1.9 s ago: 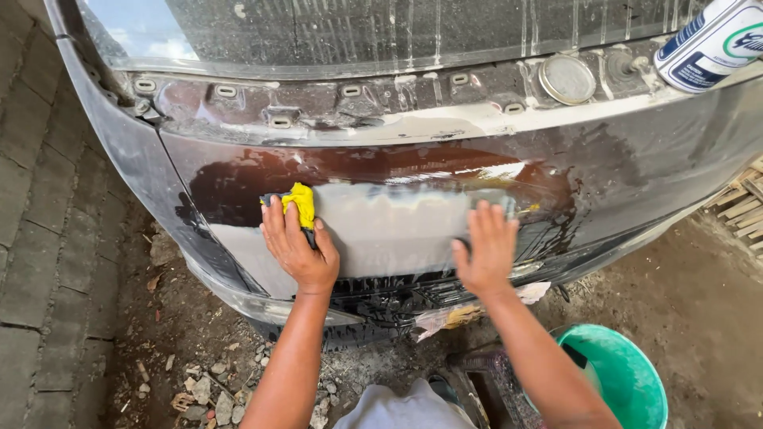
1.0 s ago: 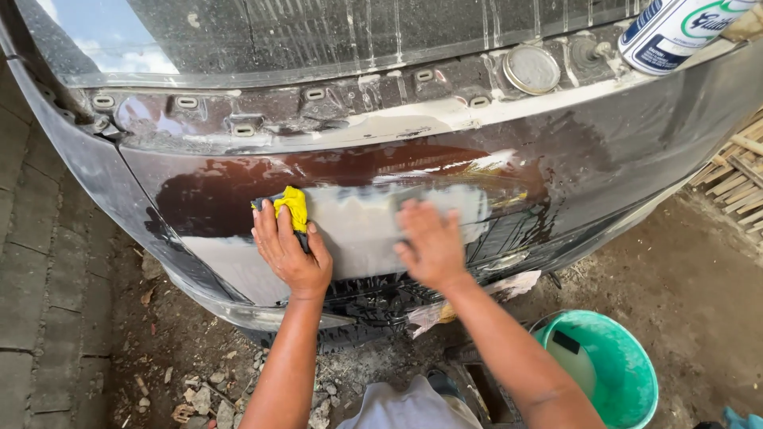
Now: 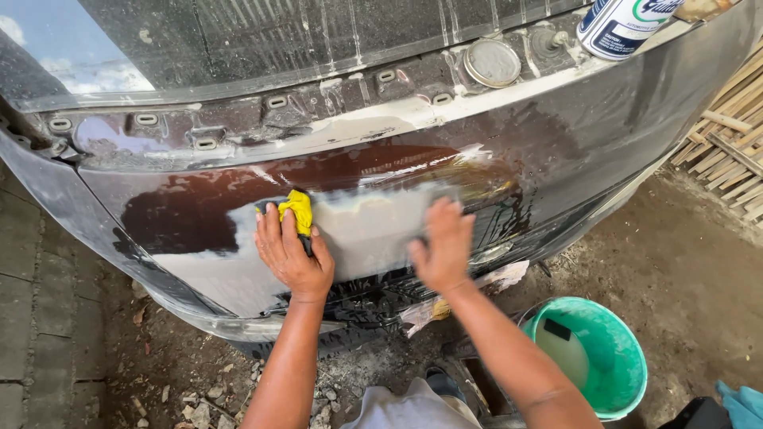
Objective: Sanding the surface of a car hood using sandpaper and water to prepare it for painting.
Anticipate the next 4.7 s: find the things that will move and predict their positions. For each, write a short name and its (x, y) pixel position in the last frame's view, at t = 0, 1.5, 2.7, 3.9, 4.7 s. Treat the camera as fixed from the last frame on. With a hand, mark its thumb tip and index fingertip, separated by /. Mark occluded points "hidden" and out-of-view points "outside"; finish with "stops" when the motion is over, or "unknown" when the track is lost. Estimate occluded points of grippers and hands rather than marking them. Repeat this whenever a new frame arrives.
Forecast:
yellow and dark gray cloth: (296, 212) (297, 211) (470, 213) (257, 211) (258, 212)
gray piece of sandpaper: (444, 200) (347, 233) (503, 181) (359, 194) (415, 180)
left hand: (311, 226)/(285, 210) (313, 227)/(288, 210) (451, 236)/(465, 210) (275, 229)/(245, 211) (277, 229)/(246, 211)
right hand: (405, 231)/(421, 199) (351, 280)/(348, 242) (484, 210)/(497, 183) (346, 238)/(354, 204) (386, 222)/(405, 184)

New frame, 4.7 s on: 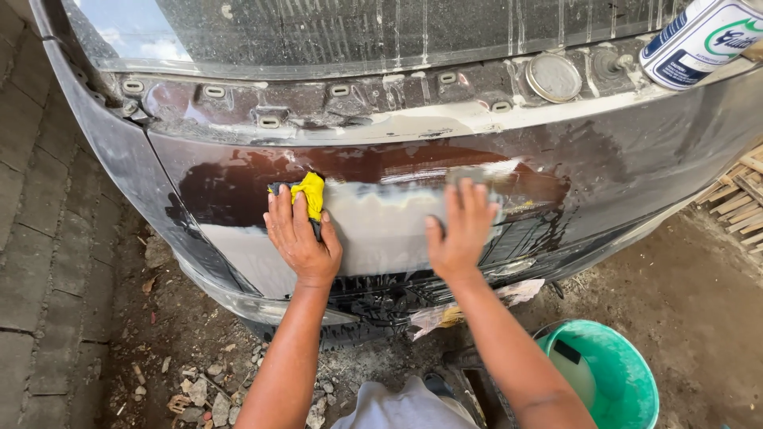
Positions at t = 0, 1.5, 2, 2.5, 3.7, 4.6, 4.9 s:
yellow and dark gray cloth: (308, 195) (456, 207) (273, 214) (277, 215) (280, 218) stops
gray piece of sandpaper: (466, 182) (516, 200) (304, 193) (371, 188) (363, 195) (363, 198) (323, 199)
left hand: (323, 214)/(298, 193) (436, 226)/(445, 199) (292, 228)/(264, 212) (294, 231)/(265, 214) (296, 233)/(269, 215) stops
right hand: (431, 220)/(455, 186) (485, 235)/(507, 205) (309, 243)/(299, 206) (356, 235)/(363, 195) (362, 238)/(360, 201) (362, 239)/(360, 202) (328, 244)/(326, 206)

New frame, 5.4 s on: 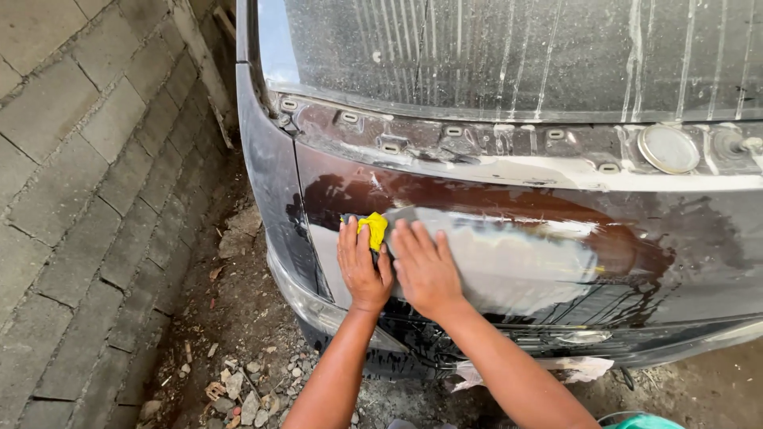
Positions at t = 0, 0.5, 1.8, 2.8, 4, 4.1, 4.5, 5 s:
gray piece of sandpaper: (402, 222) (383, 211) (438, 212) (389, 205) (401, 220) (462, 200) (419, 213) (439, 198)
right hand: (397, 265)/(398, 232) (391, 253)/(389, 221) (434, 253)/(435, 218) (397, 250)/(389, 216) (413, 258)/(406, 229) (443, 246)/(439, 217) (430, 260)/(414, 235) (432, 251)/(430, 219)

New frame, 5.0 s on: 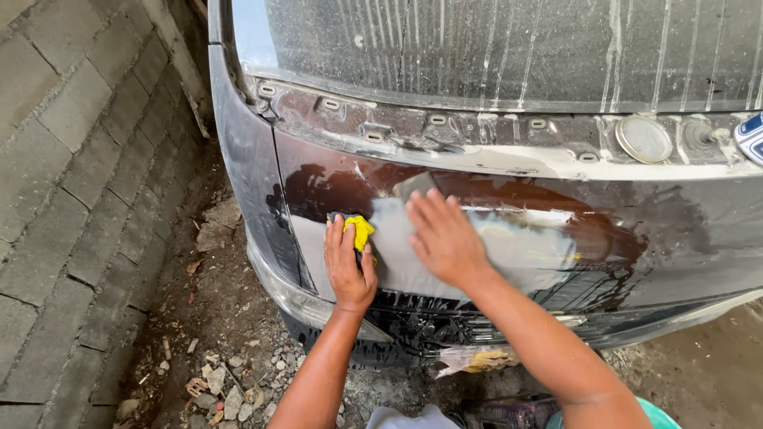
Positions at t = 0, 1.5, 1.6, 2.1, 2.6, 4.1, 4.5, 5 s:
gray piece of sandpaper: (417, 189) (406, 238) (438, 212) (407, 194) (378, 209) (452, 176) (409, 184) (380, 205)
right hand: (411, 243)/(409, 210) (424, 272)/(414, 243) (432, 259)/(423, 232) (401, 247)/(397, 217) (388, 260)/(378, 221) (436, 237)/(438, 196) (405, 242)/(403, 205) (390, 255)/(379, 220)

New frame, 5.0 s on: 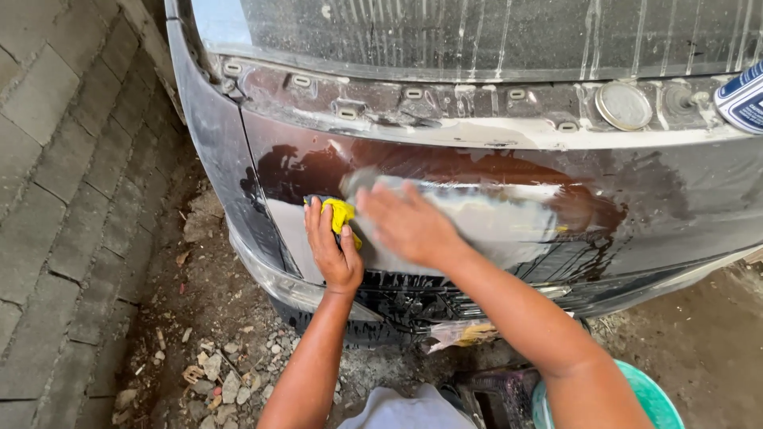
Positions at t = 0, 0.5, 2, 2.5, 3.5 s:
yellow and dark gray cloth: (339, 214) (336, 215) (415, 160) (337, 175) (442, 253)
gray piece of sandpaper: (361, 186) (434, 158) (522, 183) (508, 196) (505, 215)
left hand: (344, 226)/(327, 204) (344, 227)/(326, 205) (431, 179)/(429, 147) (365, 189)/(341, 163) (443, 252)/(442, 232)
right hand: (375, 237)/(361, 202) (412, 221)/(420, 176) (484, 227)/(498, 198) (481, 233)/(501, 207) (480, 240)/(494, 217)

